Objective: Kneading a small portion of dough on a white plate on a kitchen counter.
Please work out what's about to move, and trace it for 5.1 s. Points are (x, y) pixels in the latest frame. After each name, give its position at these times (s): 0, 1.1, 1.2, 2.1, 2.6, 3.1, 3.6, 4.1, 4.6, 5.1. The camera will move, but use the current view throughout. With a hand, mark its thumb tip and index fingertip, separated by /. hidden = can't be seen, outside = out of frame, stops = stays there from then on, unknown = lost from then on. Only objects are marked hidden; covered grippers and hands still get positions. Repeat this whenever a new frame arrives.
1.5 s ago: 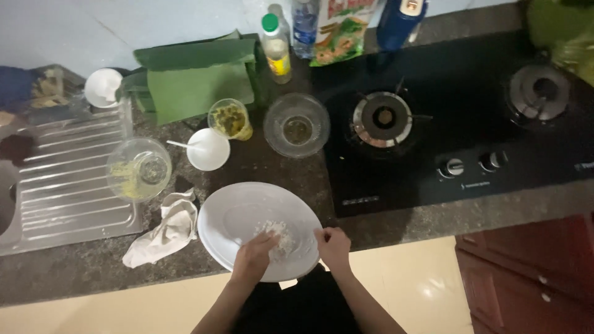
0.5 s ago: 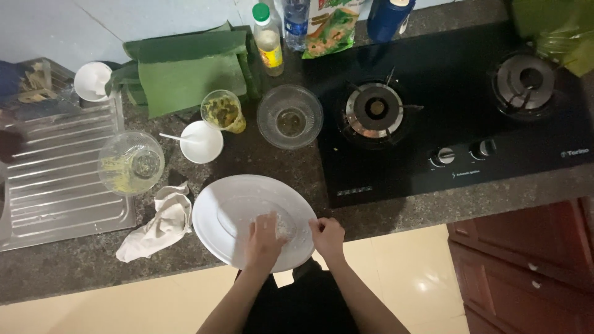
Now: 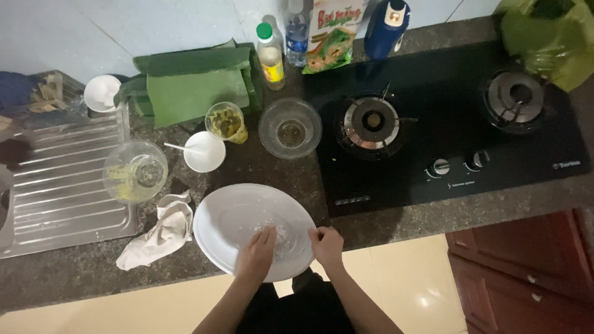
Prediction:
white dough: (272, 234) (268, 243) (271, 241) (276, 240) (279, 238) (270, 246) (267, 251) (285, 241) (267, 245) (266, 248)
left hand: (264, 249)/(273, 228) (262, 256)/(272, 234) (265, 251)/(278, 233) (295, 256)/(280, 230) (290, 246)/(283, 227) (281, 256)/(282, 258) (261, 216)/(258, 198) (291, 244)/(294, 227) (276, 259)/(281, 256) (267, 258)/(276, 248)

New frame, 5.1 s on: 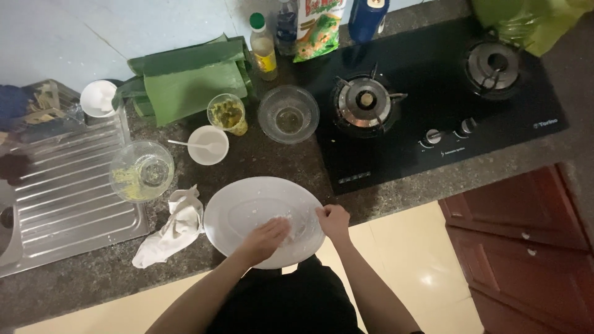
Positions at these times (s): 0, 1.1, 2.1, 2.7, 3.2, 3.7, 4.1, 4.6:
white dough: (281, 228) (281, 227) (281, 222) (280, 212) (282, 212) (283, 210) (284, 212) (285, 218)
left hand: (282, 239)/(289, 228) (293, 241)/(281, 215) (305, 233)/(280, 212) (299, 220)/(284, 204) (294, 220)/(285, 205) (296, 215)/(294, 207) (299, 220)/(294, 209) (290, 234)/(292, 226)

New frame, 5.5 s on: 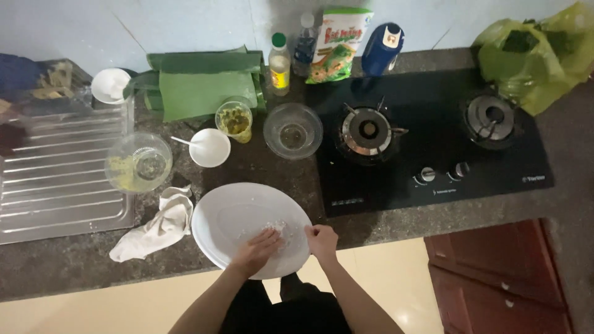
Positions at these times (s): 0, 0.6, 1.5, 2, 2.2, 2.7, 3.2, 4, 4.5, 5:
white dough: (274, 235) (271, 238) (271, 238) (278, 233) (279, 232) (280, 234) (272, 239) (256, 230) (254, 233) (262, 232)
left hand: (273, 248)/(281, 241) (209, 164)/(211, 150) (241, 194)/(247, 188) (281, 247)/(286, 230) (277, 248)/(285, 231) (285, 251)/(287, 233) (285, 249)/(277, 242) (259, 221)/(259, 233) (245, 217)/(260, 222) (252, 220)/(264, 223)
right hand: (307, 227)/(310, 239) (307, 226)/(311, 240) (304, 227)/(308, 240) (308, 227)/(310, 238) (307, 226)/(309, 238) (306, 226)/(311, 239) (307, 228)/(311, 239) (306, 228)/(307, 237) (309, 222)/(316, 219) (267, 204)/(260, 218)

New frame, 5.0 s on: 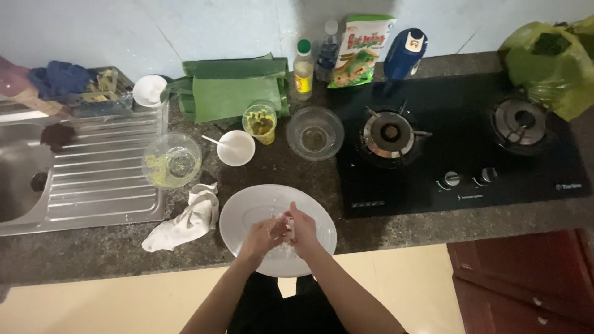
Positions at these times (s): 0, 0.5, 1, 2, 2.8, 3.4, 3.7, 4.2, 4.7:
white dough: (286, 227) (285, 230) (317, 235) (301, 242) (310, 234) (303, 232) (307, 229) (304, 226) (280, 229)
left hand: (277, 215)/(288, 219) (277, 232)/(276, 230) (292, 251)/(287, 233) (293, 245)/(298, 228) (291, 221)/(285, 201) (299, 242)/(301, 228) (292, 260)/(299, 243) (282, 250)/(283, 249) (269, 216)/(280, 223)
right hand: (291, 201)/(284, 214) (286, 219)/(297, 226) (316, 210)/(317, 229) (302, 209)/(294, 227) (304, 219)/(310, 229) (304, 211)/(301, 222) (308, 206)/(301, 223) (313, 202)/(299, 218) (302, 203)/(289, 210)

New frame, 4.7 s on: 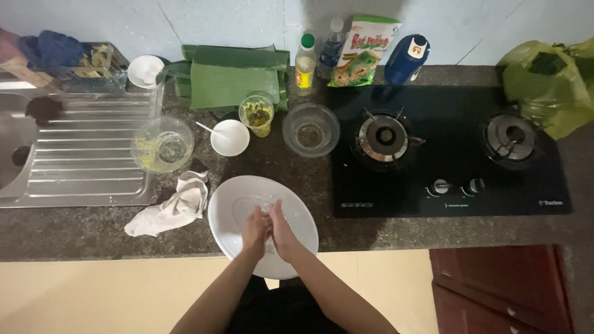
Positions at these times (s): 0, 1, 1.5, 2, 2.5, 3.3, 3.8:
white dough: (267, 223) (262, 227) (264, 230) (265, 224) (259, 230) (284, 226) (293, 225)
left hand: (258, 209)/(268, 216) (264, 213)/(271, 218) (268, 211)/(268, 226) (264, 216)/(272, 217) (260, 209)/(261, 226) (280, 218)/(280, 217) (246, 193)/(249, 193)
right hand: (292, 197)/(278, 205) (324, 201)/(295, 206) (326, 202)/(294, 209) (335, 203)/(302, 208) (340, 201)/(307, 205) (286, 193)/(275, 212) (294, 200)/(292, 223)

